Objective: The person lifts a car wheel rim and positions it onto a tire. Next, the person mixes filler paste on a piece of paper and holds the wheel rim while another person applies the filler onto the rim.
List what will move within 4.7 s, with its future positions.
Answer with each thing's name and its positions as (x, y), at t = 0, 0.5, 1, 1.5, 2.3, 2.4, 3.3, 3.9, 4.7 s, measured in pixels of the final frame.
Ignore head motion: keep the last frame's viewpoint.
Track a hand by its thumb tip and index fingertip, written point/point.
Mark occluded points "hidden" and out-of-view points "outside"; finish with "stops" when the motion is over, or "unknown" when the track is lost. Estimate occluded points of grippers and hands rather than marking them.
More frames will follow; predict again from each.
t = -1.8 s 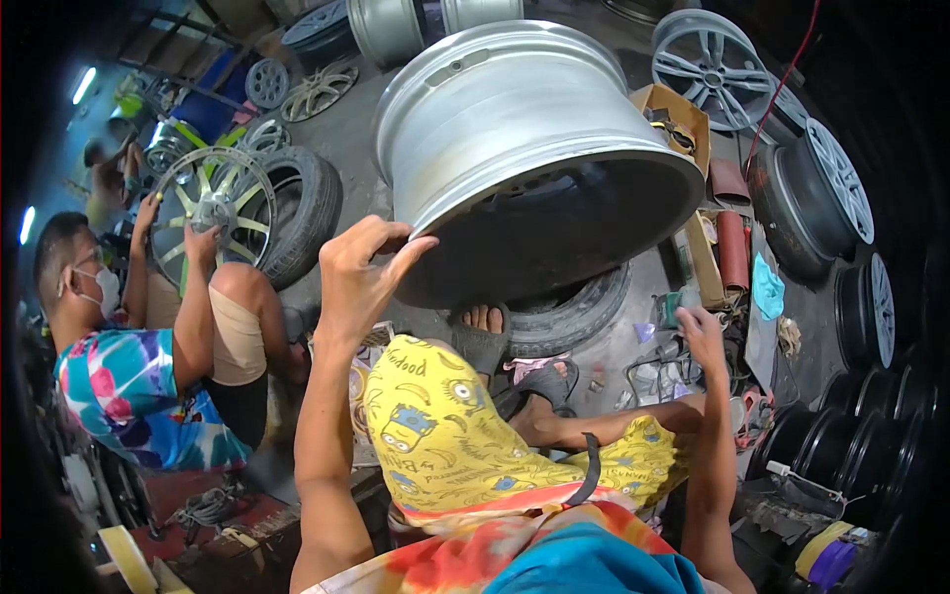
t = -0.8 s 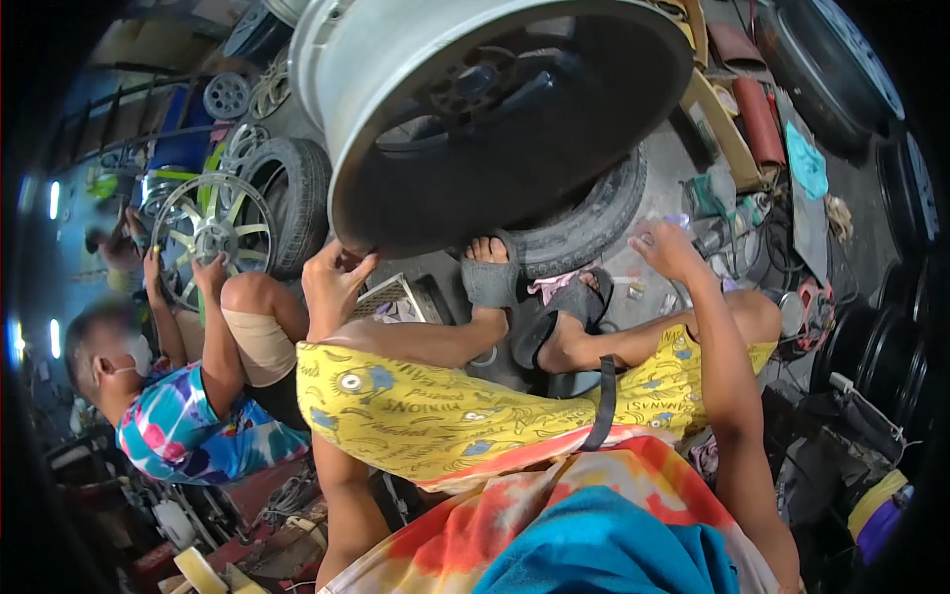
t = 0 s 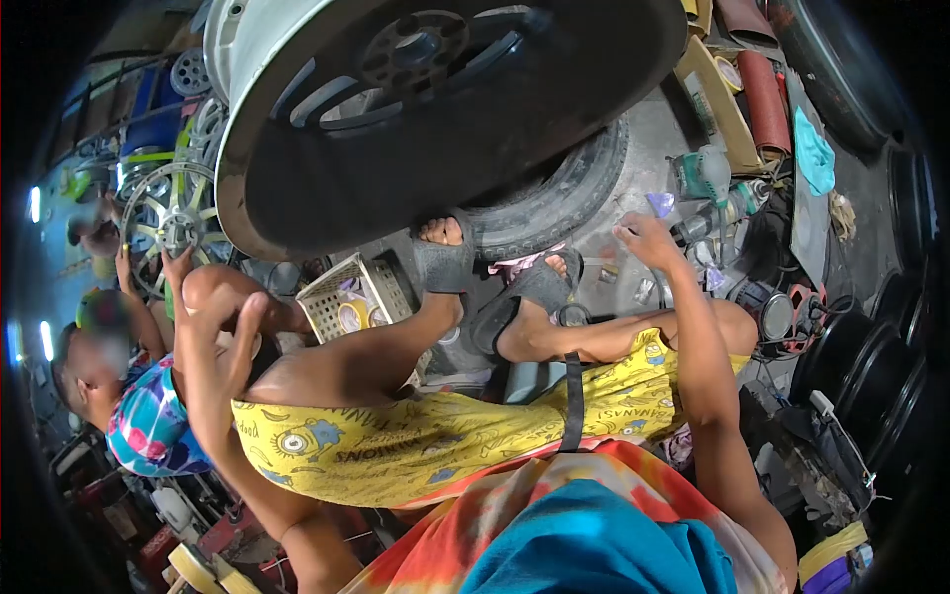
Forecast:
silver car wheel rim: (438, 97) (438, 97) (438, 97) (438, 97) (438, 97) (438, 97) (438, 97) (438, 97) (409, 60)
left hand: (251, 294)/(249, 306) outside outside outside outside outside (523, 568)/(493, 517) unknown
right hand: (617, 228)/(621, 224) (622, 232)/(627, 228) (620, 233)/(626, 231) (623, 230)/(629, 230) (624, 232)/(629, 230) (623, 233)/(629, 230) (618, 234)/(624, 228) (633, 211)/(635, 216) (712, 132)/(726, 79)

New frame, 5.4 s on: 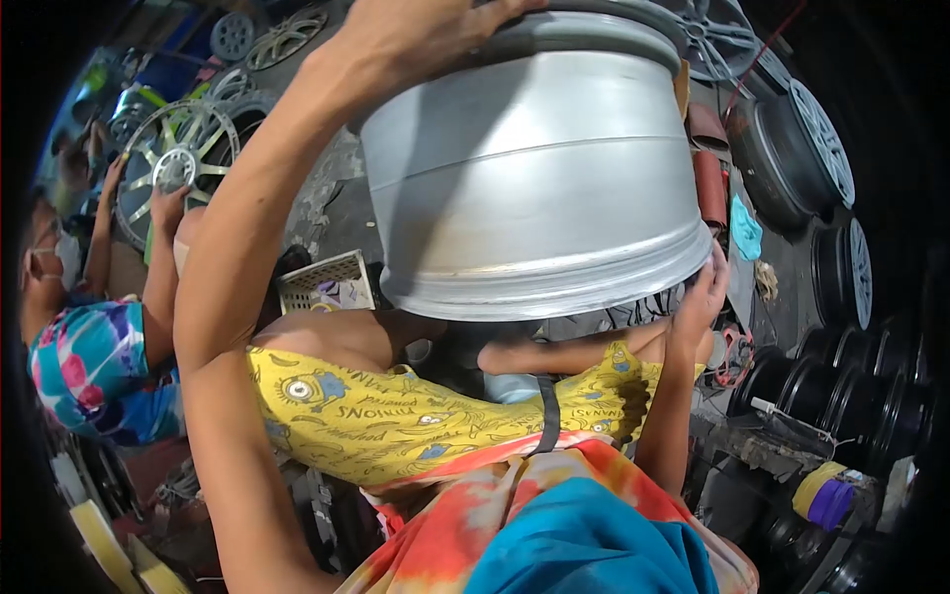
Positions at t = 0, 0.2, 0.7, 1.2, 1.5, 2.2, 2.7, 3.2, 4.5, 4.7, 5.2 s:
silver car wheel rim: (534, 166) (522, 157) (488, 127) (501, 120) (507, 117) (512, 103) stops
tin can of filler paste: (704, 349) (704, 349) (704, 349) (704, 349) (704, 349) (704, 349) (703, 343) (705, 332) (645, 239) (618, 260) (605, 264)
round metal can lid: (713, 349) (713, 349) (713, 349) (713, 349) (713, 349) (713, 349) (708, 339) (712, 330) (661, 247) (616, 255) (601, 259)
right hand: (711, 256)/(710, 240) (725, 253)/(690, 226) (677, 99)/(653, 95) unknown

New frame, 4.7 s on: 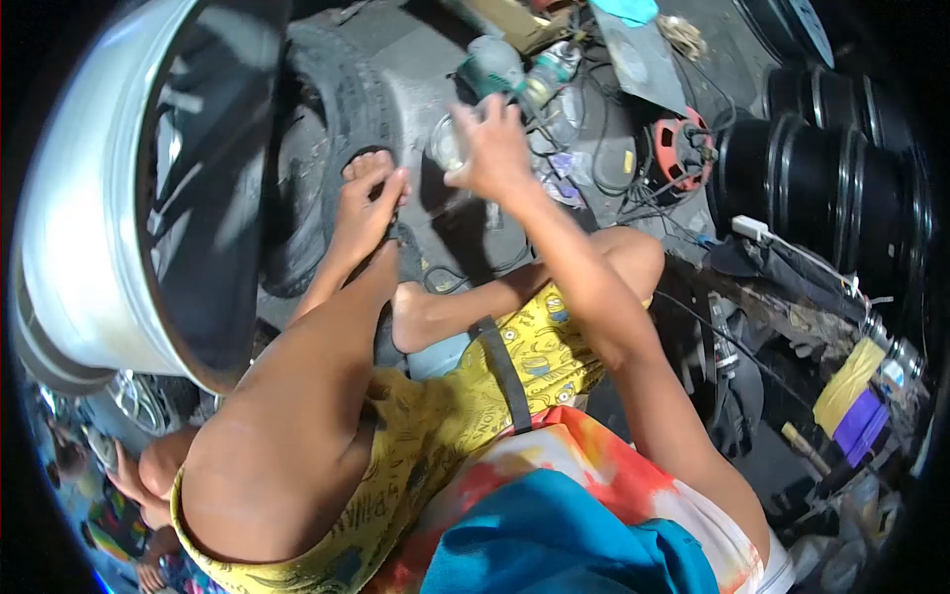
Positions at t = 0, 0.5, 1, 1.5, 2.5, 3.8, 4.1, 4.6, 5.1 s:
round metal can lid: (448, 141) (439, 151) (462, 145) (595, 121) (572, 118) stops
red-handled scraper: hidden hidden hidden hidden hidden (438, 192) (402, 195) (406, 192) (410, 203)
left hand: (402, 171)/(401, 190) (408, 175)/(404, 192) (409, 170)/(407, 185) (414, 171)/(405, 188) (424, 186)/(427, 206) (448, 181)/(464, 178) (390, 161)/(405, 174) (396, 170)/(404, 164) (407, 175)/(420, 181)
right hand: (455, 168)/(457, 100) (462, 155)/(454, 115) (469, 171)/(499, 120) (591, 155)/(638, 123) (660, 290)/(661, 301) (453, 221)/(458, 197) (511, 194)/(519, 192) (440, 216)/(441, 209) (445, 214)/(437, 203)

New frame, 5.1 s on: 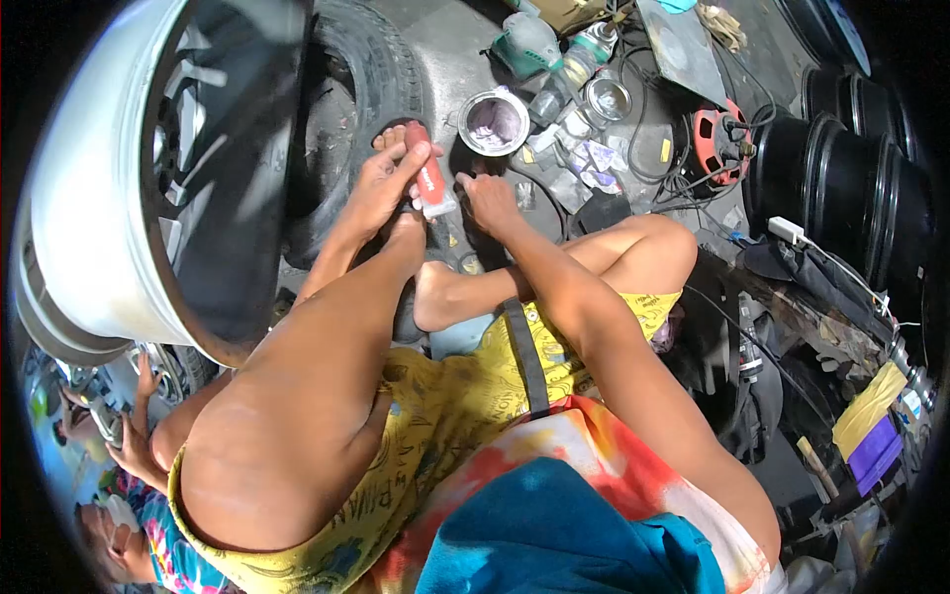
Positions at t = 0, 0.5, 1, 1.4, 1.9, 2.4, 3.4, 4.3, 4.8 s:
red-handled scraper: (427, 172) (436, 178) (445, 177) (446, 174) (441, 169) (441, 170) (472, 197) (489, 198) (489, 198)
thin metal spatula blade: hidden hidden (509, 184) (480, 196) (531, 162) (589, 134) (527, 163) (519, 150) (563, 137)
piece of yellow paper: hidden hidden hidden hidden hidden hidden hidden (466, 167) (428, 134)
left hand: (425, 143)/(441, 151) (440, 163)/(444, 164) (455, 173)/(451, 174) (451, 174)/(454, 165) (449, 177)/(450, 156) (452, 172)/(451, 159) (479, 203)/(470, 188) (467, 172)/(473, 172) (428, 132)/(432, 130)
right hand: (471, 190)/(464, 178) (485, 199)/(482, 184) (511, 192)/(505, 177) (507, 184)/(503, 177) (538, 147)/(534, 136) (601, 130)/(596, 132) (530, 189)/(532, 177) (535, 148)/(516, 151) (582, 128)/(580, 123)

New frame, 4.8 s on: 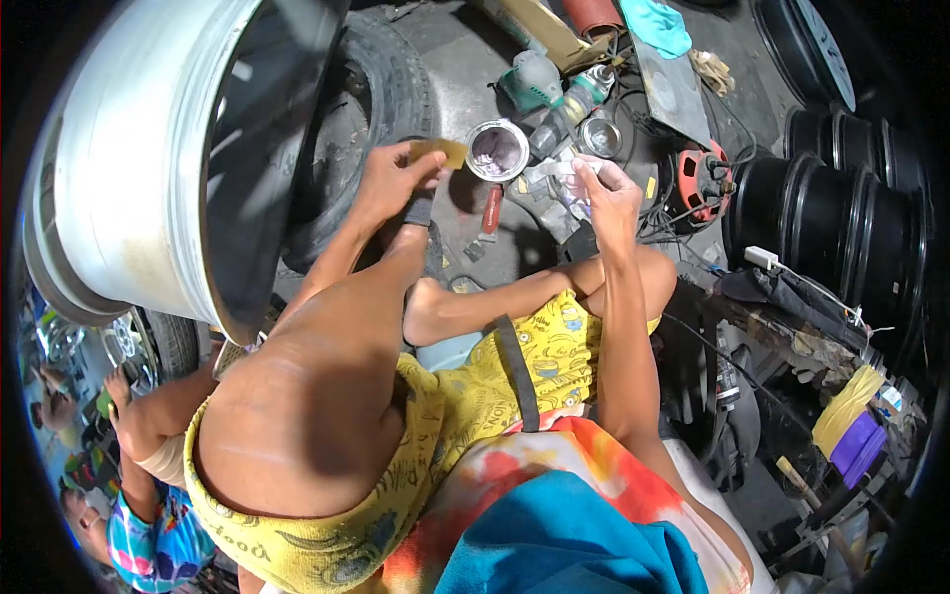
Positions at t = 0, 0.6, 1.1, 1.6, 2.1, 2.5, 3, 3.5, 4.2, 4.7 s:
thin metal spatula blade: (561, 166) (516, 151) (499, 149) (499, 149) (532, 145) (525, 142) (517, 140) (501, 155) (486, 175) (464, 171)
right hand: (579, 159)/(577, 155) (537, 149)/(536, 147) (503, 143)/(501, 133) (514, 140)/(515, 136) (557, 145)/(558, 141) (501, 137)/(505, 134) (542, 129)/(541, 127) (533, 149)/(531, 147) (504, 192)/(499, 179) (475, 191)/(477, 169)

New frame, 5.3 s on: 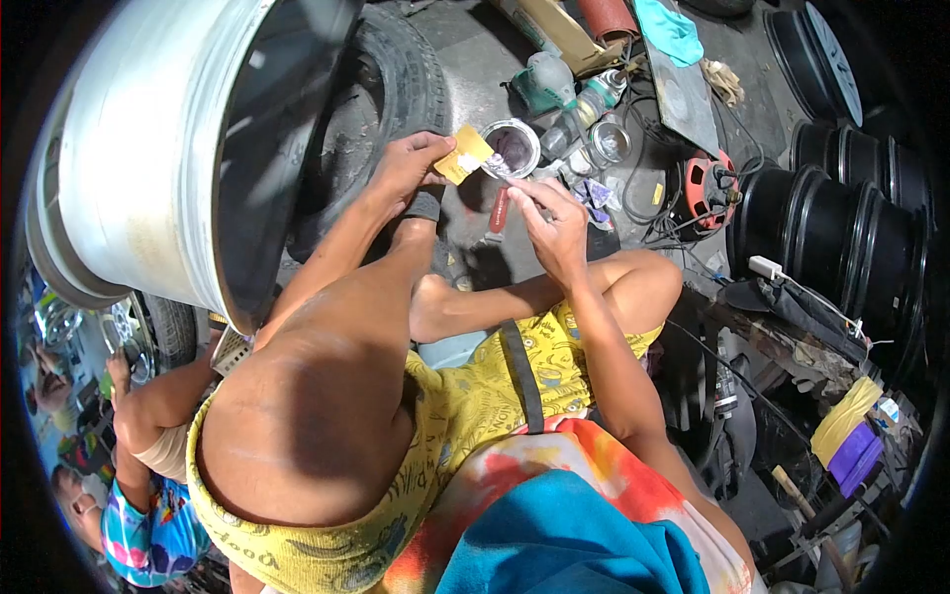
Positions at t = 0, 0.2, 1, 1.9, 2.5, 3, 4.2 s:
red-handled scraper: (497, 218) (497, 218) (497, 218) (497, 218) (497, 218) (497, 218) (523, 211)
thin metal spatula blade: (505, 175) (503, 169) (499, 178) (531, 205) (542, 214) hidden hidden
green and grey power tool: (585, 111) (585, 111) (585, 111) (585, 111) (585, 111) (591, 112) (603, 118)
right hand: (517, 193)/(515, 178) (517, 180)/(513, 169) (508, 192)/(509, 175) (496, 208)/(514, 212) (516, 209)/(524, 223) (536, 157)/(541, 168) (514, 208)/(529, 217)

